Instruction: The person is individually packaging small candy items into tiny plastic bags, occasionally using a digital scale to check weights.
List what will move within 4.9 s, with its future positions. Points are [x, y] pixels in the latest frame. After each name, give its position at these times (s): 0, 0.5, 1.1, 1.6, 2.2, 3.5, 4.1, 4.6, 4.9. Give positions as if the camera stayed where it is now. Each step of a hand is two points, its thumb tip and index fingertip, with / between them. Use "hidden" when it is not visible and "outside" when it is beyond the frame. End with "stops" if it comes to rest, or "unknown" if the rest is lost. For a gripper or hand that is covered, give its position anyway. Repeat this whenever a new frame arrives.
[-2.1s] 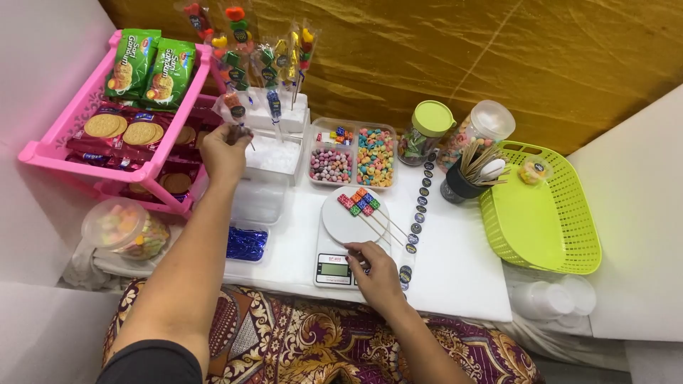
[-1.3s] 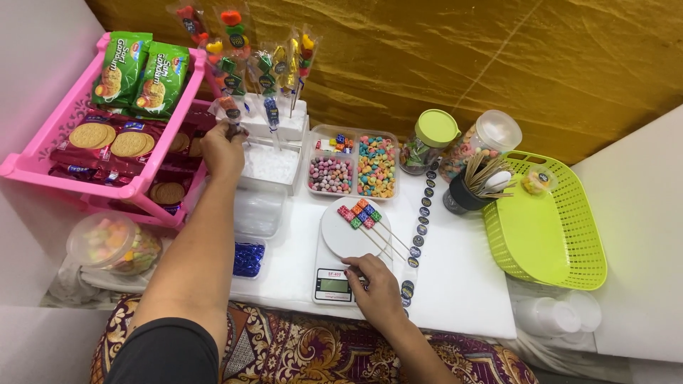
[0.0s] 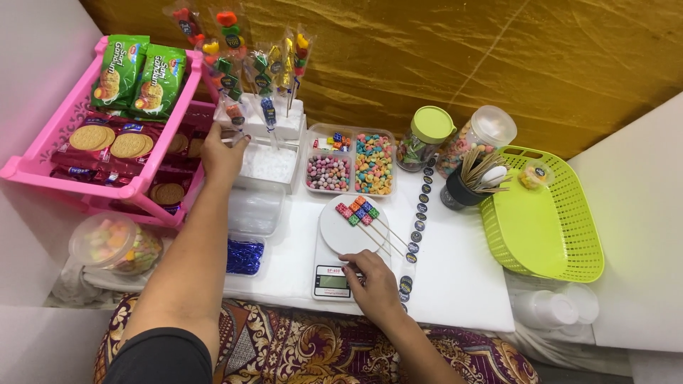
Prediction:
small clear plastic bag: hidden hidden hidden [239, 212] [328, 250] [341, 264] [337, 260] [312, 244] [303, 241]
left hand: [246, 142]/[235, 132] [256, 161]/[247, 159] [286, 188]/[286, 186] [249, 223]/[252, 216] [323, 255]/[330, 242] [322, 254]/[322, 265] [321, 259]/[319, 251] [297, 244]/[293, 247] [288, 240]/[285, 243]
right hand: [346, 268]/[342, 260] [347, 270]/[342, 261] [346, 276]/[342, 265] [347, 279]/[340, 269] [364, 264]/[346, 260] [365, 269]/[361, 274] [370, 266]/[363, 276] [391, 260]/[392, 254] [401, 257]/[398, 256]

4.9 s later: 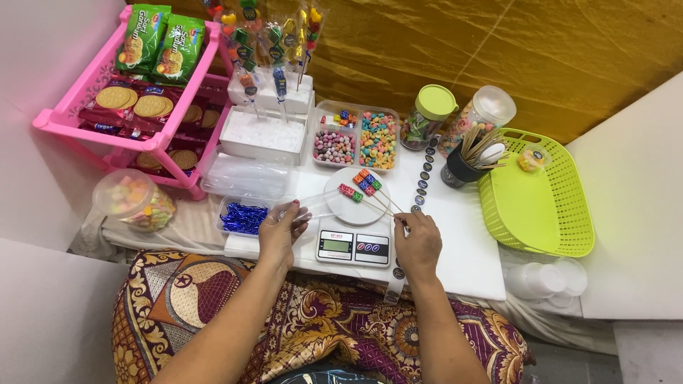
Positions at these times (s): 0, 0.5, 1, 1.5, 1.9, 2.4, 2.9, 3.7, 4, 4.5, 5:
small clear plastic bag: [309, 204] [300, 200] [318, 216] [324, 216] [323, 214] [330, 218] [338, 226] [332, 222] [330, 220] [344, 213] [336, 219]
skewer with red and green cube candies: [357, 196] [355, 199] [333, 212] [331, 216] [325, 212] [332, 219] [343, 230] [338, 226] [336, 223] [351, 220] [342, 224]
left hand: [296, 202]/[293, 206] [285, 199]/[282, 202] [323, 216]/[318, 205] [327, 217]/[324, 210] [329, 217]/[323, 215] [344, 228]/[334, 223] [355, 241]/[344, 231] [348, 237]/[338, 228] [345, 233]/[336, 226] [349, 244]/[344, 222] [349, 240]/[341, 224]
right hand: [399, 221]/[396, 219] [405, 215]/[401, 214] [386, 220]/[381, 219] [385, 221]/[380, 220] [377, 225]/[373, 223] [386, 223]/[381, 207] [365, 233]/[358, 225] [353, 235]/[352, 231] [350, 235]/[351, 230] [367, 228]/[365, 230] [359, 233]/[356, 230]

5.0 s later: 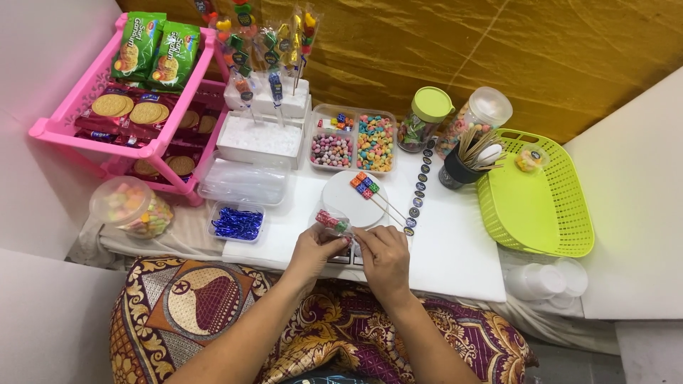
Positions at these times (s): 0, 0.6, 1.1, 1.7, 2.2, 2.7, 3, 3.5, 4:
left hand: [346, 243]/[338, 226] [344, 236]/[336, 230] [327, 220]/[329, 219] [337, 231]/[334, 221] [336, 232]/[333, 224] [334, 235]/[332, 226] [334, 235]/[331, 226] [327, 226]/[331, 223] [296, 202]/[312, 208]

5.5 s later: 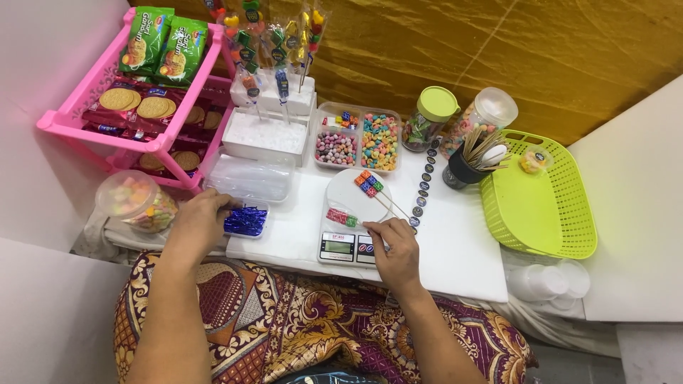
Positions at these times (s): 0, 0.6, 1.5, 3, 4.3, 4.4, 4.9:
blue metallic twist tie: hidden hidden hidden hidden [236, 196] [244, 197] [352, 221]
left hand: [226, 214]/[236, 209] [223, 210]/[237, 208] [240, 232]/[245, 230] [252, 212]/[253, 208] [236, 203]/[245, 190] [241, 204]/[252, 187] [346, 230]/[344, 208]

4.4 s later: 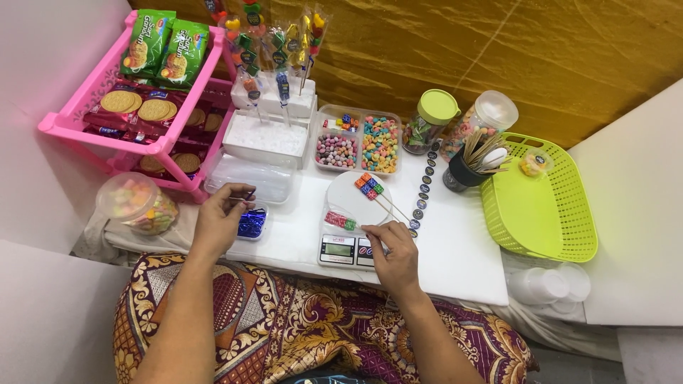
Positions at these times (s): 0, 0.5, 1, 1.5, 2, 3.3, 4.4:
small clear plastic bag: [340, 220] [337, 225] [342, 220] [351, 211] [347, 215] [330, 240] [353, 212]
skewer with red and green cube candies: [349, 224] [345, 229] [350, 225] [360, 216] [356, 221] [340, 241] [362, 217]
blue metallic twist tie: [244, 199] [352, 223] [357, 231] [365, 230] [360, 232] [354, 240] [369, 229]
left hand: [242, 206]/[253, 190] [346, 232]/[344, 210] [356, 244]/[351, 231] [357, 251]/[362, 240] [348, 238]/[356, 242] [351, 241]/[353, 236] [369, 235]/[366, 230]
right hand: [369, 233]/[361, 229] [362, 237]/[356, 232] [368, 235]/[363, 230] [379, 228]/[373, 226] [373, 231]/[367, 231] [364, 245]/[356, 246] [384, 229]/[373, 228]

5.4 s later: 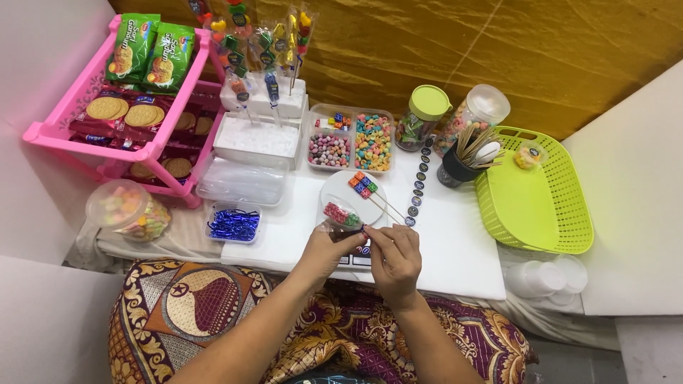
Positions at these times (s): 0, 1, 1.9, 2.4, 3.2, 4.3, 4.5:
left hand: [368, 235]/[361, 226] [362, 238]/[358, 227] [361, 237]/[364, 241] [361, 240]/[362, 233] [356, 236]/[357, 236] [358, 236]/[359, 240] [358, 237]/[365, 244]

